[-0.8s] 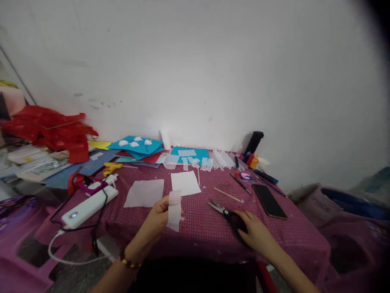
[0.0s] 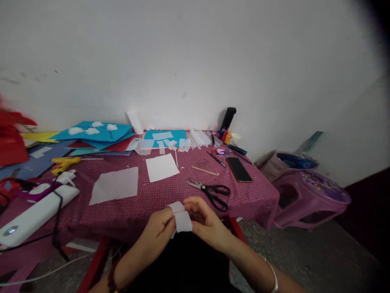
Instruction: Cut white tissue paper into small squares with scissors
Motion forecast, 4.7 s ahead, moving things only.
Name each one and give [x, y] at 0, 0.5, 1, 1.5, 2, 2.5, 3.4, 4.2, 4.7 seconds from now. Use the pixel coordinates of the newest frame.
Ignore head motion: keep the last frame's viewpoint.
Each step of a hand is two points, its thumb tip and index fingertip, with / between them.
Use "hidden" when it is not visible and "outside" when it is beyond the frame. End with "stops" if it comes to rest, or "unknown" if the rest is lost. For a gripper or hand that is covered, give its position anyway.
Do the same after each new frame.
folded white tissue strip: [180, 219] [186, 220] [179, 221] [174, 208] [177, 218] [180, 210] [178, 227] [179, 228] [181, 232]
left hand: [180, 218]/[181, 229] [188, 221]/[186, 234] [184, 215]/[181, 218] [177, 213]/[171, 194] [171, 213]/[178, 217] [180, 221]/[181, 222] [179, 231]/[184, 224] [179, 226]/[184, 209] [177, 223]/[186, 217]
right hand: [186, 225]/[185, 208] [188, 219]/[189, 215] [183, 200]/[188, 202] [179, 202]/[182, 203] [179, 201]/[181, 203] [181, 203]/[185, 205] [181, 219]/[186, 221] [183, 216]/[186, 218] [186, 213]/[192, 217]

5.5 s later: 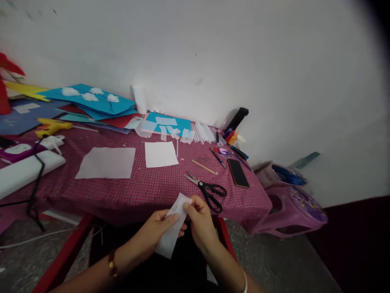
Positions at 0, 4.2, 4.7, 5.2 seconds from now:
black-handled scissors: [206, 189] [206, 148] [205, 149] [204, 151]
folded white tissue strip: [174, 225] [193, 143] [190, 139] [188, 143]
left hand: [181, 214]/[184, 219] [195, 140]/[193, 145] [190, 138]/[187, 142] [190, 141]/[186, 145]
right hand: [184, 204]/[188, 210] [210, 150]/[201, 155] unknown

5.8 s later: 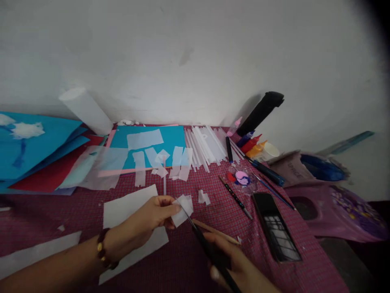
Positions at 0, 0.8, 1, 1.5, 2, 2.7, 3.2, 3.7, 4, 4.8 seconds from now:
black-handled scissors: [204, 243] outside outside stops
folded white tissue strip: [180, 212] [138, 290] outside outside [192, 181] hidden hidden hidden hidden hidden
small white tissue square: hidden hidden hidden [196, 256] [209, 188] [202, 193] [195, 181] hidden hidden hidden
left hand: [184, 206]/[179, 213] [132, 291]/[133, 284] outside outside [192, 185]/[191, 187] [197, 197]/[197, 189] [188, 182]/[188, 175] [166, 219]/[168, 216] [187, 224]/[180, 212] [183, 216]/[179, 219]
right hand: [208, 274]/[193, 235] outside/[207, 290] outside [206, 258]/[209, 263] [216, 193]/[214, 188] [208, 195]/[209, 197] [202, 203]/[197, 200] [190, 206]/[190, 208] [190, 214]/[192, 214] [196, 206]/[197, 207]

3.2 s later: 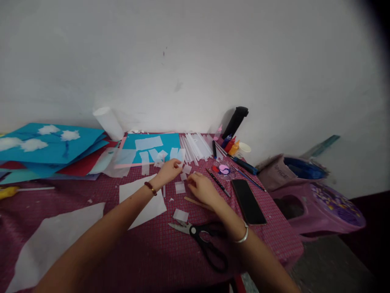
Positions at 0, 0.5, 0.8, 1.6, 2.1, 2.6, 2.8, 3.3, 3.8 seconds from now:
small white tissue square: [180, 187] [179, 188] [180, 185] [180, 186] [182, 175] hidden hidden hidden hidden
small white tissue square: [181, 216] [181, 216] [181, 216] [181, 216] [181, 216] [181, 216] [183, 216] [172, 201] [170, 196]
left hand: [181, 169]/[182, 165] [165, 187]/[167, 187] [179, 189]/[174, 184] [176, 187]/[174, 190] [180, 173]/[180, 173] [174, 213]/[178, 211] [175, 214]/[176, 215] [168, 205]/[166, 206] [170, 198]/[168, 207]
right hand: [192, 184]/[188, 182] [183, 187]/[182, 187] [181, 186]/[183, 186] [186, 182]/[187, 184] [199, 175]/[198, 176] [188, 187]/[185, 185] [185, 190]/[182, 189] [173, 198]/[177, 200] [192, 178]/[194, 182]

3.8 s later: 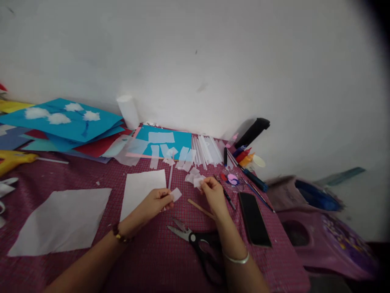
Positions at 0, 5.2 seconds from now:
white tissue sheet with a hole: [131, 151] [127, 276]
left hand: [175, 196]/[172, 205] [96, 291]/outside
right hand: [201, 181]/[202, 186] [153, 274]/[166, 231]

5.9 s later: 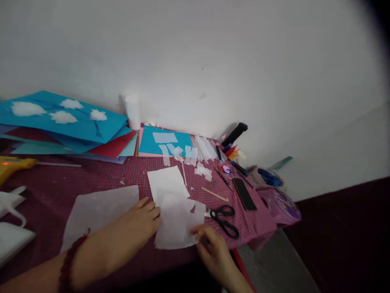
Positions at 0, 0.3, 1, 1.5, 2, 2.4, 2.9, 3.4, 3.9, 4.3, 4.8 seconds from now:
white tissue sheet with a hole: [179, 221] [179, 218] [182, 233] [180, 237] [179, 236] [179, 236] [179, 237] [179, 236] [177, 236] [180, 238] [188, 258]
right hand: [202, 249]/[198, 247] [195, 244]/[192, 241] [206, 249]/[200, 232] [203, 239]/[197, 224] [200, 238]/[194, 223] [201, 240]/[196, 226] [201, 240]/[195, 226] [204, 255]/[197, 236] [187, 279]/[176, 250] [197, 289]/[186, 272] outside/[186, 273]

